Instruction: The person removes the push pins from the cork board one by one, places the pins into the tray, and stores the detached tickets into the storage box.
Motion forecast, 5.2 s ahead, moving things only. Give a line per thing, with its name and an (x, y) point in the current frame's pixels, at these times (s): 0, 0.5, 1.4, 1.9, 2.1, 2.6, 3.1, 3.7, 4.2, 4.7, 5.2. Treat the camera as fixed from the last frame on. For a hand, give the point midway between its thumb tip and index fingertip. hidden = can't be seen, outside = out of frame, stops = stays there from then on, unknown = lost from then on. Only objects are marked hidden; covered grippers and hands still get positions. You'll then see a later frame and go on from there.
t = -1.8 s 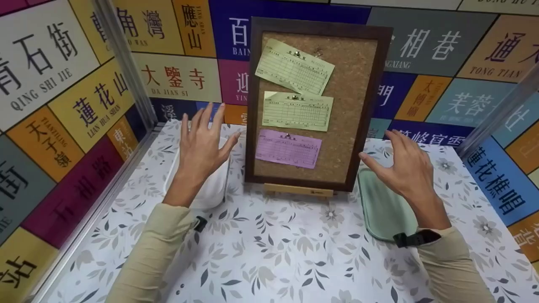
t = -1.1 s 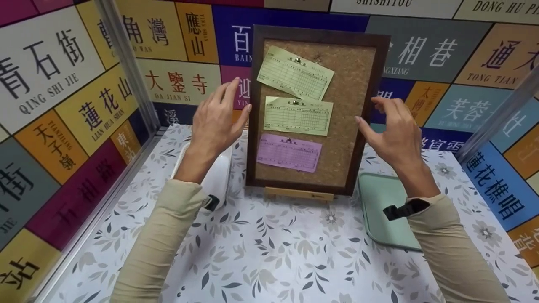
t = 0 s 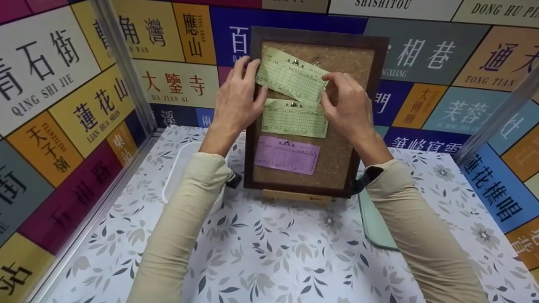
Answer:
yellow-green paper ticket: (293, 77) (292, 76) (291, 77) (289, 77) (289, 77) (287, 78) (287, 79) (286, 78) (289, 78) (292, 73) (280, 69)
left hand: (268, 69) (265, 64) (266, 72) (266, 76) (267, 77) (268, 79) (268, 80) (269, 80) (267, 80) (263, 77) (253, 80)
right hand: (328, 83) (315, 80) (307, 68) (305, 65) (304, 62) (303, 61) (302, 60) (302, 62) (304, 65) (323, 68) (340, 78)

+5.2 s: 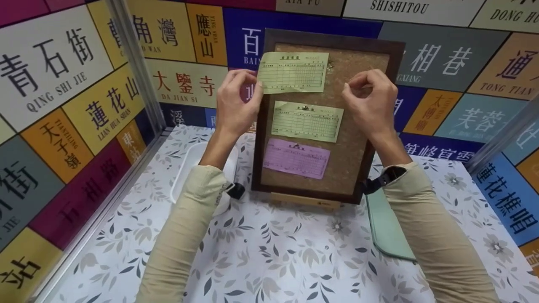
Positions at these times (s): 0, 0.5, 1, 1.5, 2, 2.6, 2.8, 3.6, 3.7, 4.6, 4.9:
yellow-green paper ticket: (293, 72) (286, 79) (277, 89) (268, 105) (264, 118) (239, 149) (228, 152) (222, 169) (221, 169) (219, 176) (220, 176)
left hand: (265, 82) (260, 91) (247, 103) (235, 121) (225, 128) (206, 129) (202, 130) (205, 147) (205, 148) (209, 154) (207, 153)
right hand: (354, 82) (376, 94) (391, 116) (401, 141) (408, 160) (405, 169) (404, 170) (401, 178) (401, 178) (394, 194) (392, 199)

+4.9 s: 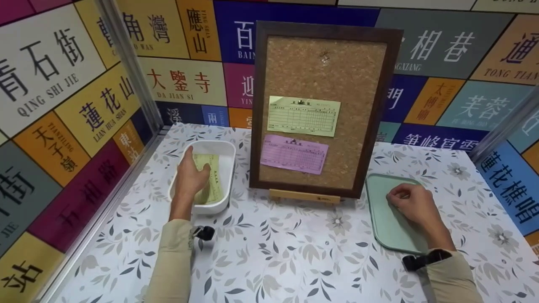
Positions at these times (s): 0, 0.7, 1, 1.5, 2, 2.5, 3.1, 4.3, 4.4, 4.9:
left hand: (204, 151) (206, 150) (209, 146) (221, 139) (230, 136) (244, 138) (254, 141) (270, 128) (271, 125) (275, 108)
right hand: (394, 192) (396, 190) (396, 184) (396, 175) (395, 169) (390, 165) (371, 167) (335, 153) (333, 150) (323, 135)

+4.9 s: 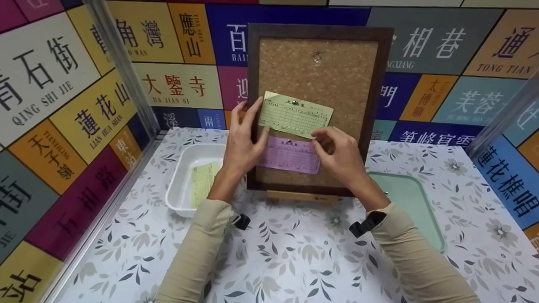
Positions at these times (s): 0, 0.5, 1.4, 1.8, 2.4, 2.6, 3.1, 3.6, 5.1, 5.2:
right hand: (318, 135) (315, 125) (307, 113) (304, 108) (303, 101) (302, 98) (301, 99) (302, 101) (305, 106) (308, 106)

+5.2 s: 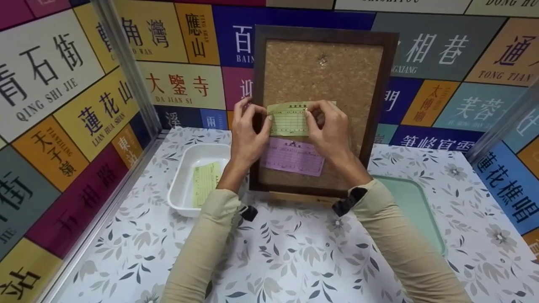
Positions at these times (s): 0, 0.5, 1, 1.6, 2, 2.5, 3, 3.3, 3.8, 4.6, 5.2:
yellow-green paper ticket: (299, 119) (294, 119) (283, 121) (263, 127) (254, 133) (240, 131) (224, 152) (214, 166) (211, 175) (212, 178) (211, 182)
small metal push pin: hidden hidden hidden hidden hidden (400, 168) (403, 175) (402, 178) hidden hidden (390, 203)
left hand: (274, 113) (266, 113) (253, 116) (236, 127) (226, 133) (212, 133) (199, 134) (198, 137) (201, 145) (201, 151) (205, 156)
right hand: (312, 109) (328, 111) (346, 116) (371, 137) (388, 156) (407, 167) (409, 171) (408, 175) (404, 184) (399, 197) (399, 196)

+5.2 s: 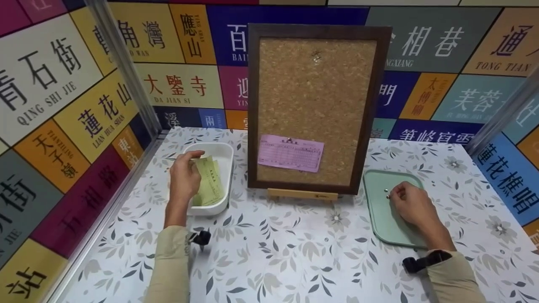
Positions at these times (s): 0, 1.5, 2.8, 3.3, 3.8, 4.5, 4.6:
left hand: (204, 155) (228, 143) (247, 143) (259, 142) (264, 140) stops
right hand: (397, 190) (394, 177) (373, 165) (355, 161) (339, 156) (316, 151) (314, 150)

